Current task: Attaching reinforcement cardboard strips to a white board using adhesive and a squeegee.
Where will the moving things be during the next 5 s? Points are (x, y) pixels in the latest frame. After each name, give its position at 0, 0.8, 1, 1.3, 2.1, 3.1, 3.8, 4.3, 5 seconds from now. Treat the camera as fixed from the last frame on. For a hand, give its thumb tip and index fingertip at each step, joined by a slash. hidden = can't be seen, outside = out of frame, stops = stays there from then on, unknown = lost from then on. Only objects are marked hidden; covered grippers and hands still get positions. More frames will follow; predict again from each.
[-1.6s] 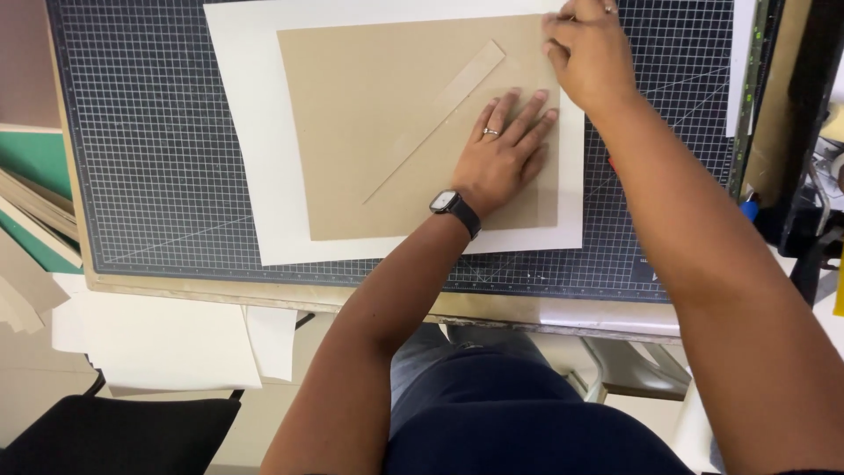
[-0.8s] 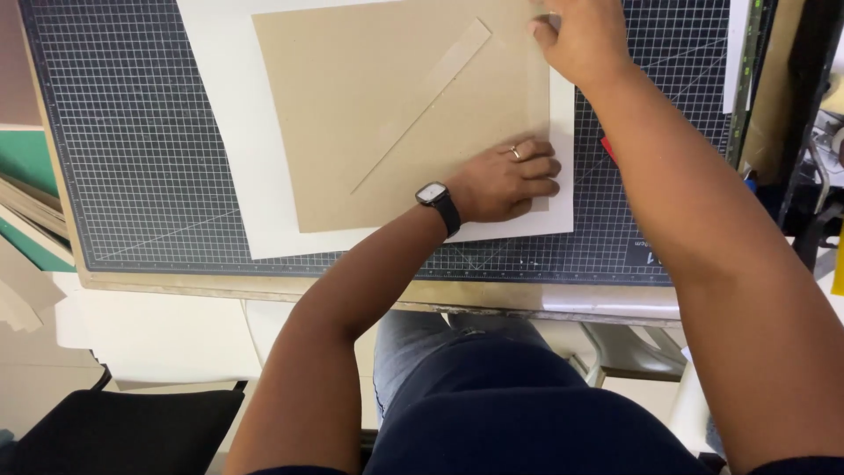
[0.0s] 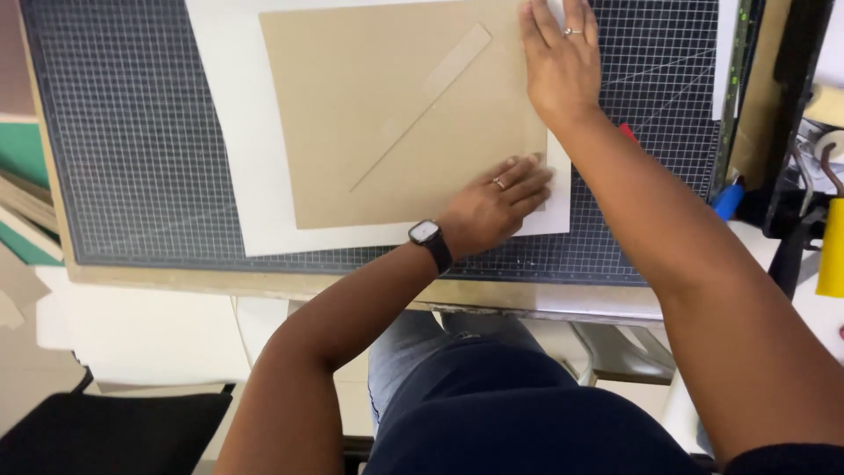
white board with tan cardboard panel: (402, 113) (408, 115) (405, 112) (405, 115) (316, 181) (343, 141) (343, 143) (359, 137) (368, 124)
narrow cardboard strip: (535, 108) (540, 110) (539, 108) (539, 114) (224, 123) stops
narrow cardboard strip: (418, 107) (418, 107) (418, 107) (418, 107) (418, 107) (379, 134) (463, 193) (547, 170) (522, 136)
left hand: (524, 208)/(550, 194) (527, 230)/(549, 194) (520, 229)/(538, 194) (516, 238)/(532, 204) (252, 271)/(219, 242) (339, 199)/(290, 138) (429, 241)/(398, 173) (416, 260)/(435, 208) (455, 81)/(467, 48)
right hand: (534, 40)/(527, 11) (519, 48)/(524, 6) (518, 46)/(524, 3) (515, 51)/(516, 2) (451, 280)/(467, 260) (422, 260)/(430, 227) (446, 204)/(464, 183) (529, 178)/(542, 156) (495, 138)/(507, 102)

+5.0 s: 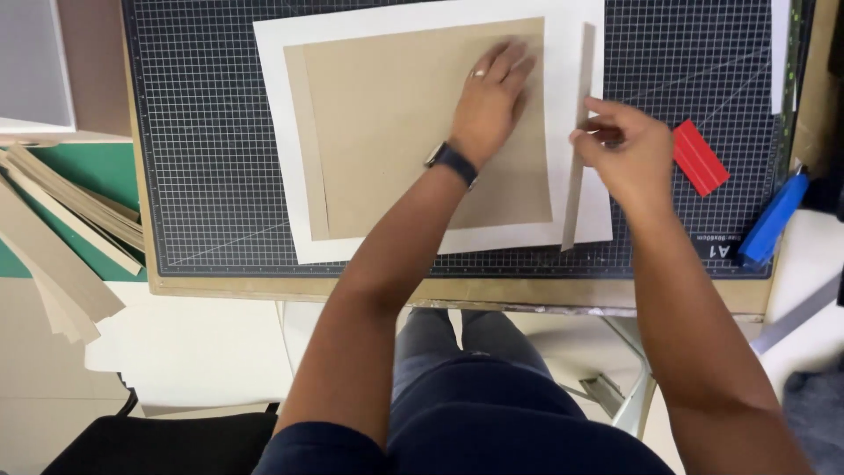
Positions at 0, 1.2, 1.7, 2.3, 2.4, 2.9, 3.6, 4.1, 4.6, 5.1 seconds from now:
narrow cardboard strip: (580, 137) (557, 124) (557, 124) (556, 123) (556, 121) (553, 123) (553, 120) (553, 121) (554, 121) (557, 128)
left hand: (518, 89)/(532, 57) (527, 71)/(543, 33) (526, 72)/(541, 33) (526, 71)/(541, 32) (529, 69)/(543, 32) (549, 74)/(541, 37) (555, 102)/(554, 62) (554, 136)/(555, 91) (554, 136)/(552, 91) (551, 143)/(553, 95)
right hand: (575, 135)/(585, 101) (560, 108)/(555, 80) (554, 111)/(555, 83) (558, 142)/(574, 101) (562, 169)/(571, 142) (558, 187)/(572, 157) (556, 192)/(564, 164) (580, 141)/(580, 126) (567, 114)/(561, 100) (561, 67)/(546, 46)

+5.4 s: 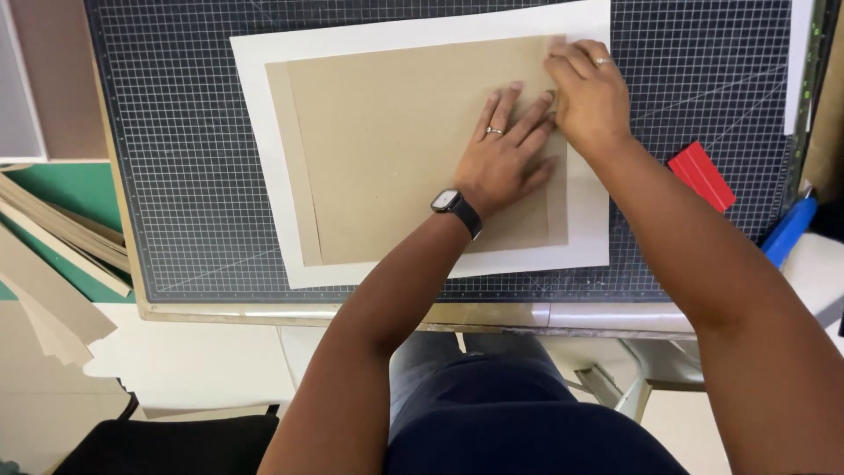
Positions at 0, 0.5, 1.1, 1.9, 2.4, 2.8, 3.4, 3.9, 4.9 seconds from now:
white board with tan cardboard panel: (427, 149) (424, 153) (428, 152) (427, 152) (425, 155) (426, 156) (425, 154) (430, 149) (486, 134)
narrow cardboard strip: (557, 140) (553, 147) (557, 144) (559, 147) (558, 148) (555, 153) (553, 152) (556, 172) hidden
red plastic squeegee: (702, 178) (702, 178) (702, 178) (702, 178) (702, 178) (702, 178) (702, 178) (702, 178) (737, 215)
left hand: (552, 165)/(555, 117) (549, 204)/(545, 155) (555, 239)/(570, 233) (546, 265)/(559, 230) (551, 265)/(560, 235) (550, 273)/(557, 240) (540, 277)/(555, 253) (423, 274)/(430, 251) (517, 33)/outside
right hand: (568, 77)/(549, 66) (565, 83)/(537, 55) (569, 78)/(538, 58) (561, 106)/(541, 63) (560, 225)/(545, 201) (581, 144)/(555, 117) (567, 94)/(540, 46) (518, 205)/(522, 168) (729, 219)/(769, 190)

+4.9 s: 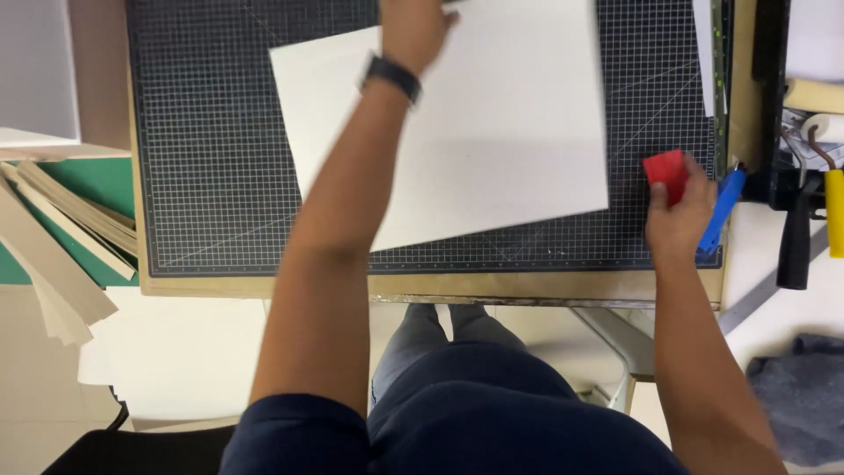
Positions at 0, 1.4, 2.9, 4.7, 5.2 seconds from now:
red plastic squeegee: (667, 178) (514, 13) (570, 118) hidden (536, 83)
left hand: (470, 36)/outside (496, 110)/(489, 71) (542, 125)/(528, 77) (532, 118)/(521, 73) (516, 109)/(510, 69)
right hand: (662, 183)/(689, 154) (523, 42)/(517, 18) (562, 129)/(589, 99) unknown

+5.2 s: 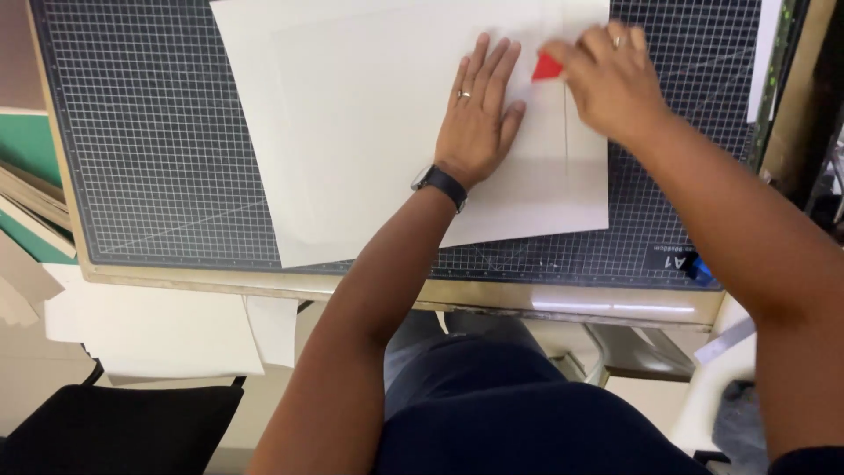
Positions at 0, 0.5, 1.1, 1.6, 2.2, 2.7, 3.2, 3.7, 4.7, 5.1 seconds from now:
white board with tan cardboard panel: (429, 119) (433, 110) (428, 111) (424, 120) (424, 120) (433, 104) (435, 144) (398, 179) (367, 156) (366, 150)
red plastic squeegee: (549, 66) (553, 202) (570, 195) (546, 31) (549, 103) (554, 225) (521, 98) (421, 108) (557, 95) (562, 100)
left hand: (520, 101)/(518, 49) (534, 108)/(538, 58) (533, 111)/(538, 61) (533, 121)/(522, 65) (528, 115)/(524, 65) (529, 121)/(528, 69) (470, 263)/(505, 243) (376, 158)/(334, 107) (284, 120)/(254, 75) (108, 167)/(47, 172)
right hand: (573, 73)/(547, 48) (582, 201)/(552, 197) (588, 201)/(572, 179) (580, 35)/(553, 15) (573, 109)/(552, 83) (568, 230)/(554, 205) (524, 113)/(521, 65) (438, 116)/(425, 100) (524, 98)/(577, 54) (566, 105)/(572, 69)

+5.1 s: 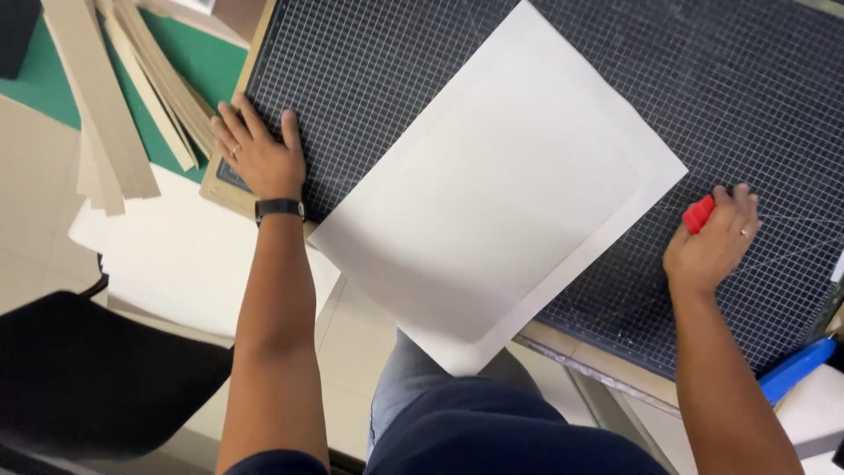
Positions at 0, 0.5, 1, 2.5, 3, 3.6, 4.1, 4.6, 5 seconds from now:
white board with tan cardboard panel: (494, 191) (494, 191) (479, 165) (476, 165) (478, 168) (476, 168) (475, 166) (477, 164) (470, 167)
red plastic squeegee: (699, 214) (704, 217) (637, 159) (610, 192) (602, 75) (605, 53) (600, 191) (620, 233) (612, 221)
left hand: (289, 119)/(237, 102) (317, 130)/(271, 111) (482, 214)/(467, 162) (580, 156)/(577, 108) (578, 156)/(575, 108) (578, 154)/(574, 107) (578, 155)/(576, 110) (579, 163)/(591, 127) (592, 169)/(590, 126)
right hand: (700, 219)/(720, 193) (707, 212)/(724, 190) (633, 166)/(638, 133) (627, 185)/(617, 180) (617, 71)/(612, 53) (617, 54)/(608, 34) (611, 193)/(604, 181) (632, 240)/(625, 225) (634, 219)/(623, 210)

